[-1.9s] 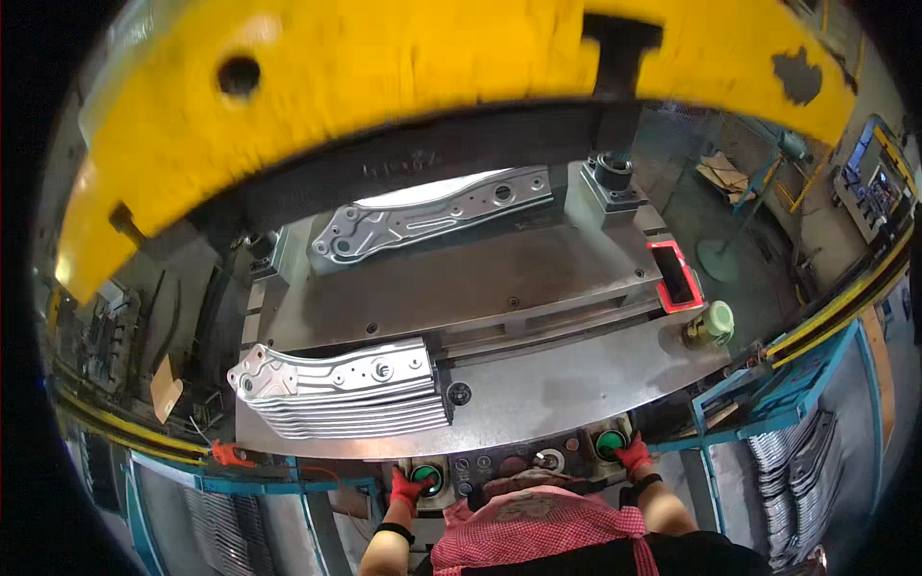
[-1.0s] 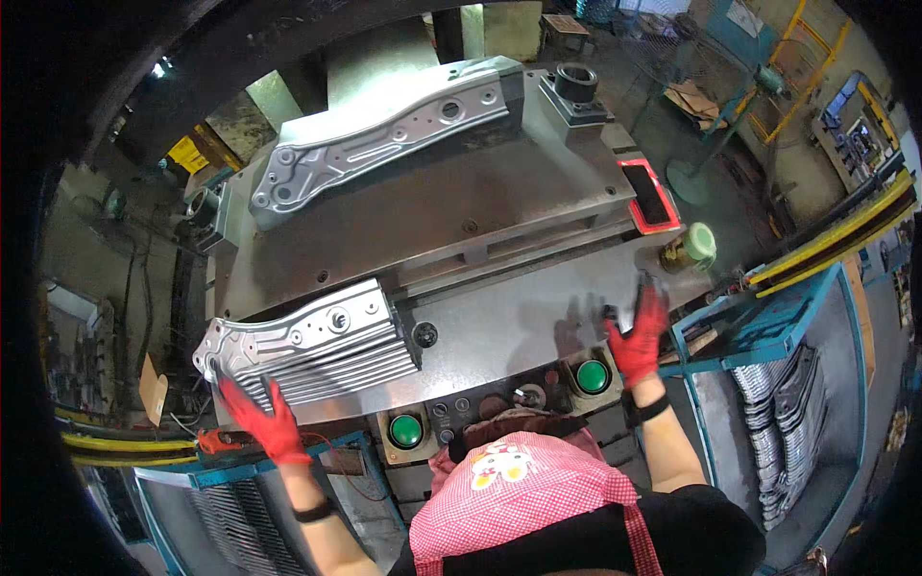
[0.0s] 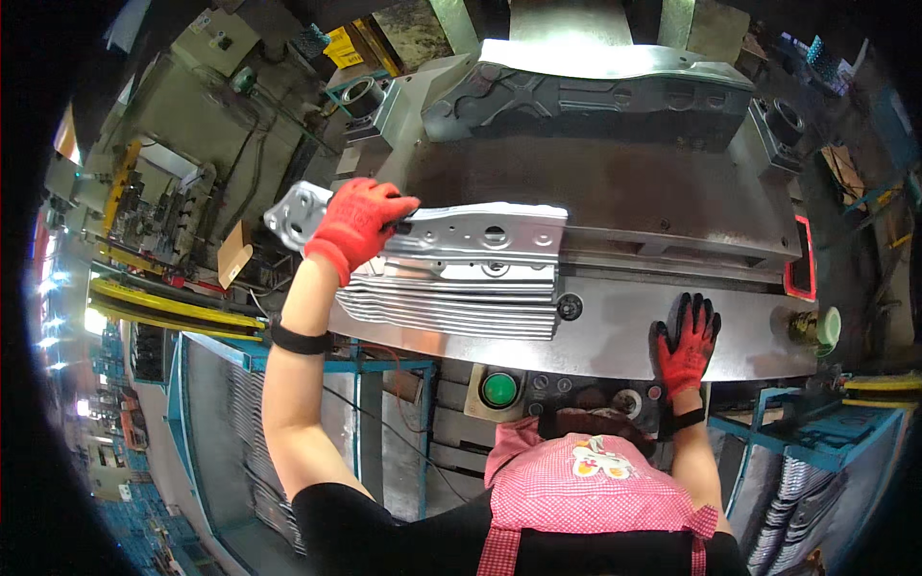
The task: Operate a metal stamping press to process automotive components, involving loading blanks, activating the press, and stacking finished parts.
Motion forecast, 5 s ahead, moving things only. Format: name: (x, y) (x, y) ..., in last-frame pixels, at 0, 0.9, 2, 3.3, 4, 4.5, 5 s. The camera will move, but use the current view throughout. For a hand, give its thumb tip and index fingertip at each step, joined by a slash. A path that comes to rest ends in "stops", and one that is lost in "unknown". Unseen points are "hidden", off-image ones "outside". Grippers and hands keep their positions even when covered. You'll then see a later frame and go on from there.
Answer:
stamped silver metal bracket: (425, 230) (397, 254) (397, 254) (425, 311) (459, 368) (464, 374) (460, 382)
stack of stamped metal brackets: (444, 292) (444, 292) (444, 292) (450, 323) (484, 370) (486, 376) (486, 381)
left hand: (386, 230)/(414, 202) (319, 301)/(298, 284) (328, 314)/(325, 303) (375, 327)/(384, 310) (416, 405)/(437, 401) (481, 353)/(511, 362) (451, 345)/(487, 341)
right hand: (662, 335)/(692, 301) (679, 324)/(702, 294) (566, 345)/(610, 312) (549, 276)/(583, 256) (550, 267)/(577, 234) (556, 288)/(601, 267) (507, 393)/(530, 368)

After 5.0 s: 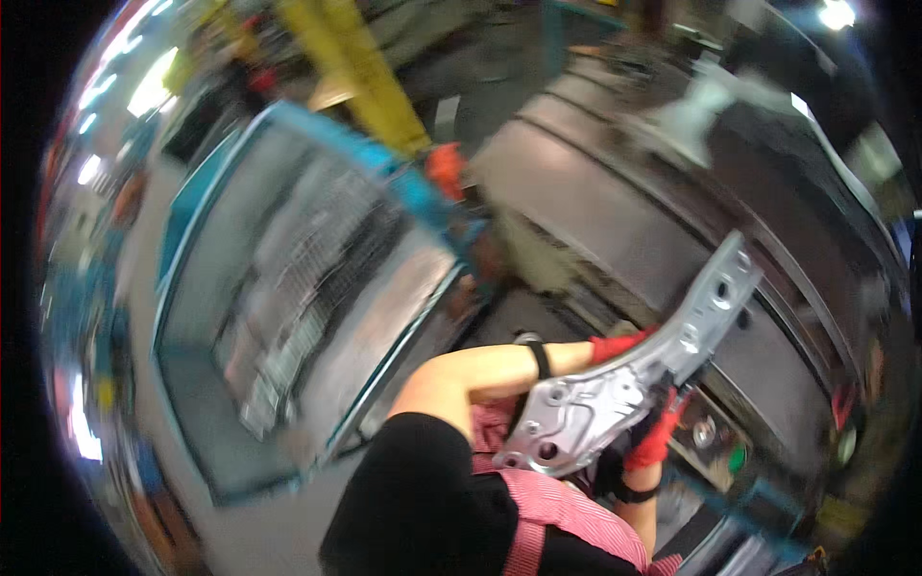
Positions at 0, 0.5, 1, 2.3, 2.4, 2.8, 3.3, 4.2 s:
stamped silver metal bracket: (648, 367) (518, 413) (303, 472) (233, 363) (233, 356) hidden hidden hidden
stack of stamped metal brackets: (645, 374) (523, 419) (313, 452) (238, 363) (238, 357) (260, 317) (247, 313) (245, 316)
left hand: (656, 327)/(682, 338) (499, 380)/(531, 362) (335, 480)/(351, 462) (251, 383)/(269, 374) (248, 366)/(266, 359) (248, 325)/(255, 338) (260, 351)/(260, 355) (308, 411)/(294, 394)
right hand: (665, 393)/(678, 377) (551, 462)/(573, 410) (330, 512)/(331, 445) (243, 382)/(243, 344) (244, 374)/(245, 339) (272, 325)/(268, 290) (280, 339)/(275, 310) (476, 424)/(504, 410)

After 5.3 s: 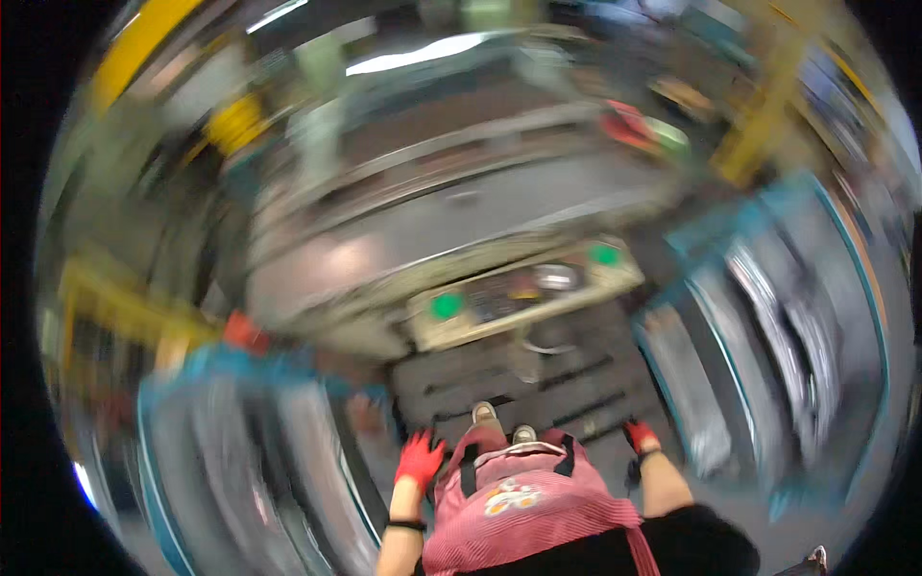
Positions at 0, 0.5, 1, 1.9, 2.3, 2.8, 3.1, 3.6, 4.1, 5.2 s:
stack of metal bracket blanks: hidden (815, 321) (815, 321) (824, 322) (818, 316) (805, 309) (808, 317) (785, 329) (788, 315) (792, 310)
left hand: (446, 443)/(429, 428) (550, 340)/(558, 327) (639, 354)/(636, 344) (796, 321)/(792, 320) (794, 313)/(787, 319) (780, 293)/(774, 297) (780, 311)/(778, 304) (766, 331)/(759, 337) (764, 319)/(758, 323) (774, 301)/(772, 299)
right hand: (626, 428)/(627, 425) (600, 488)/(597, 493) (629, 487)/(625, 494) (797, 376)/(789, 369) (793, 362)/(791, 354) (794, 340)/(793, 347) (795, 343)/(790, 340) (742, 370)/(736, 362) (765, 354)/(757, 350) (766, 344)/(757, 355)

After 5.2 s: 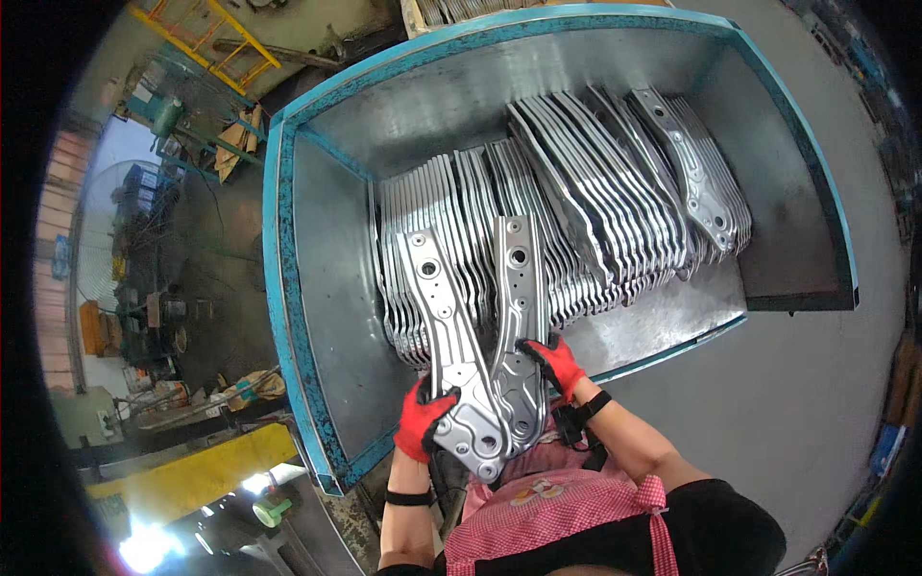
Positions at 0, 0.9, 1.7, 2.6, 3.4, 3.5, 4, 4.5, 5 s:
stack of metal bracket blanks: (483, 353) (501, 346) (506, 343) (538, 338) (439, 480) (441, 504) (395, 526) (342, 518) (332, 530)
left hand: (455, 398)/(452, 374) (493, 400)/(482, 366) (485, 402)/(490, 382) (477, 457)/(452, 408) outside/(442, 569) outside outside outside/(321, 558) outside
right hand: (527, 345)/(537, 332) (532, 341)/(535, 333) (548, 298)/(533, 294) (539, 309)/(513, 322) (413, 494)/(410, 498) (404, 520)/(402, 527) (353, 534)/(355, 544) (322, 545)/(309, 528) (318, 557)/(291, 547)

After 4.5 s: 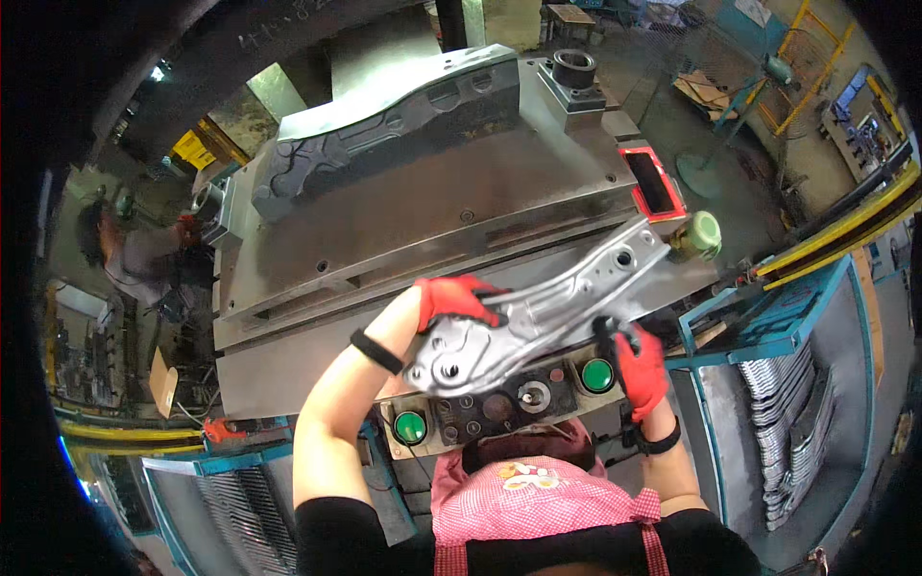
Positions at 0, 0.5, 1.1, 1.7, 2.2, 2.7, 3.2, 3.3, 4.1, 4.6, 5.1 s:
stack of metal bracket blanks: (540, 320) (540, 315) (529, 306) (547, 274) (546, 275) (550, 288) stops
silver metal bracket blank: hidden (540, 291) (523, 280) (543, 249) (544, 245) (520, 208) (399, 133) (396, 138) (381, 138) stops
left hand: (497, 329)/(508, 301) (460, 374)/(439, 333) (483, 417)/(485, 388) (496, 348)/(488, 294) (487, 343)/(492, 301) (444, 374)/(400, 345) (366, 429)/(311, 421) (373, 436)/(320, 430) (420, 417)/(383, 409) stops
right hand: (608, 341)/(614, 314) (557, 318)/(572, 273) (564, 311)/(575, 270) (576, 280)/(590, 242) (557, 280)/(523, 225) (530, 249)/(504, 172) (371, 137)/(335, 116) (377, 135)/(340, 119) (641, 346)/(671, 333) (597, 367)/(621, 345) (595, 371)/(624, 346)

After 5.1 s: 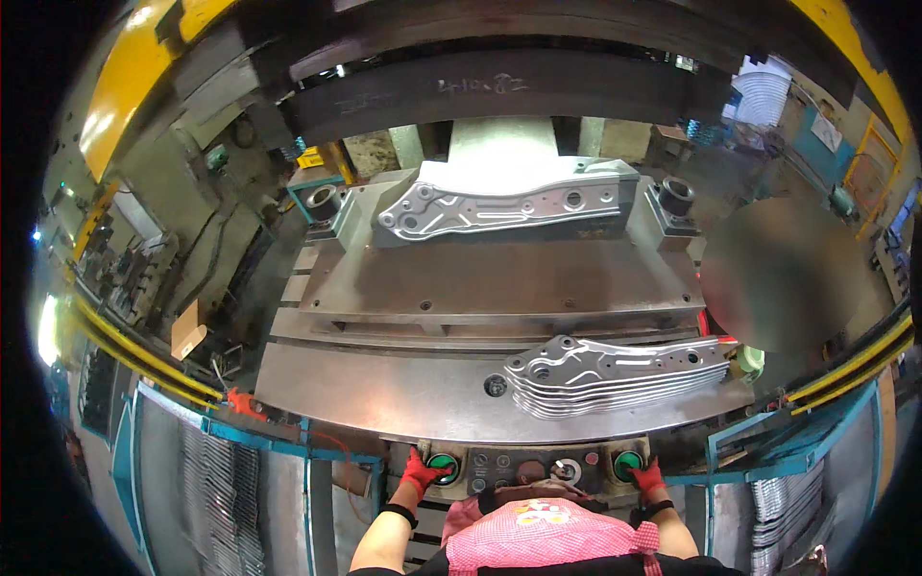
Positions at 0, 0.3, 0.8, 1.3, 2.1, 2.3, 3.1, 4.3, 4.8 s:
silver metal bracket blank: (497, 210) (497, 210) (497, 210) (497, 210) (501, 211) (461, 262) (412, 392) (404, 394) (404, 394)
silver metal bracket blank: (617, 360) (617, 360) (617, 360) (617, 360) (613, 369) (618, 367) (621, 357) (497, 213) (497, 213)
left hand: (451, 471)/(409, 447) (451, 473)/(410, 445) (451, 470)/(413, 442) (446, 464)/(420, 444) (504, 209)/(509, 189) (425, 264)/(443, 236) (410, 402)/(401, 361) (438, 466)/(412, 459) (450, 472)/(409, 449)
right hand: (624, 470)/(656, 454) (627, 475)/(660, 458) (626, 471)/(660, 453) (676, 447)/(706, 441) (620, 364)/(628, 333) (628, 363)/(634, 331) (644, 395)/(637, 329) (640, 340)/(676, 294) (624, 470)/(655, 455)

